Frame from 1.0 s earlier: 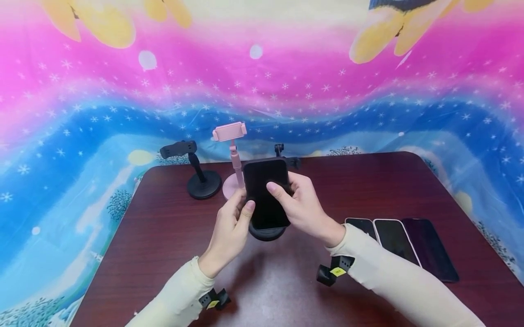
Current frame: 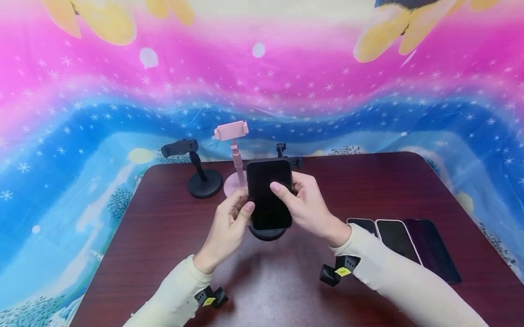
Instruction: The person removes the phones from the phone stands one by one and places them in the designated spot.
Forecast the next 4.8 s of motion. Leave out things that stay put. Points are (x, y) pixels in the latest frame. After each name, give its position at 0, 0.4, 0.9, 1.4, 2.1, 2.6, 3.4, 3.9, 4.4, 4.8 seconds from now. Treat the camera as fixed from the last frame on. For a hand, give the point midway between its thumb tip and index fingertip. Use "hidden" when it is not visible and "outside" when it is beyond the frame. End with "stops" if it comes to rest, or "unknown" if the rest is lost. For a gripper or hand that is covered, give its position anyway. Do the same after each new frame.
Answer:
black smartphone: (270, 194) (269, 193) (268, 192) (267, 187) (265, 182) (265, 180) (264, 177) (265, 170) (267, 166) (269, 164)
black phone stand with round base: (267, 231) (268, 231) (268, 230) (268, 227) (267, 224) (268, 222) (268, 219) (268, 216) stops
right hand: (270, 183) (270, 181) (269, 179) (267, 173) (266, 168) (265, 164) (265, 160) (266, 153) (266, 148) (269, 145)

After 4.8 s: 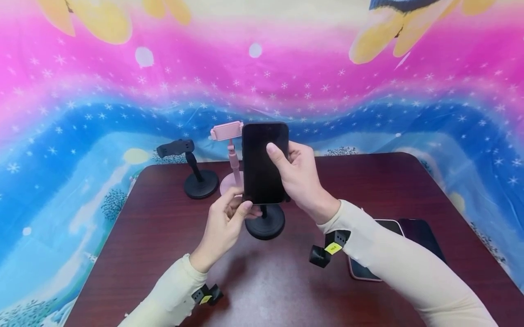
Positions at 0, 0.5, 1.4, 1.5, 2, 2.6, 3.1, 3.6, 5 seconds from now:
black smartphone: (266, 163) (276, 143) (278, 149) (280, 150) (284, 155) (294, 163) (306, 175) (315, 185) (344, 206)
black phone stand with round base: (264, 212) (265, 211) (267, 212) (267, 212) (266, 212) (267, 212) (268, 211) (268, 209) (281, 204)
left hand: (258, 198) (259, 202) (261, 201) (261, 201) (260, 201) (258, 201) (254, 196) (255, 194) (269, 188)
right hand: (266, 145) (276, 130) (282, 133) (283, 134) (285, 135) (294, 144) (308, 155) (315, 166) (347, 191)

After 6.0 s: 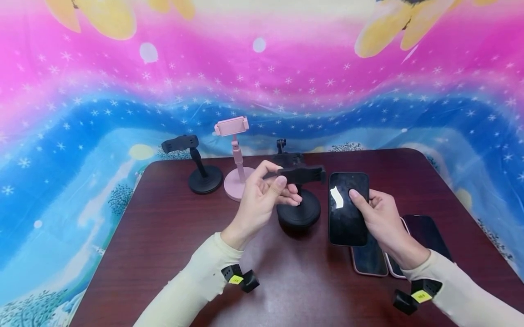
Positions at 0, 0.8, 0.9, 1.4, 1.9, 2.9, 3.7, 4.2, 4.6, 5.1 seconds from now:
black smartphone: (349, 209) (352, 210) (351, 210) (352, 212) (352, 213) (350, 214) (351, 217) (350, 218) (349, 221) (344, 225)
black phone stand with round base: (299, 193) (310, 186) (311, 184) (315, 179) (320, 173) (326, 168) stops
left hand: (289, 176) (303, 167) (304, 166) (312, 159) (320, 154) (329, 149) (332, 153) stops
right hand: (352, 195) (354, 197) (353, 197) (354, 198) (353, 199) (352, 200) (352, 203) (351, 204) (349, 206) (343, 210)

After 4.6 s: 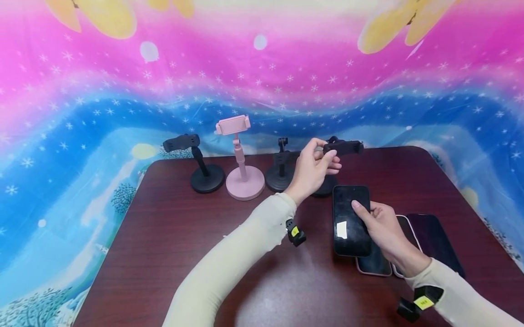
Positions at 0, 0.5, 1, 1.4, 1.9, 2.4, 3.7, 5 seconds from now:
black smartphone: (351, 221) (347, 224) (342, 230) (340, 233) (336, 237) stops
right hand: (352, 205) (346, 210) (341, 216) (339, 219) (336, 223) (335, 225) (333, 224) (349, 232)

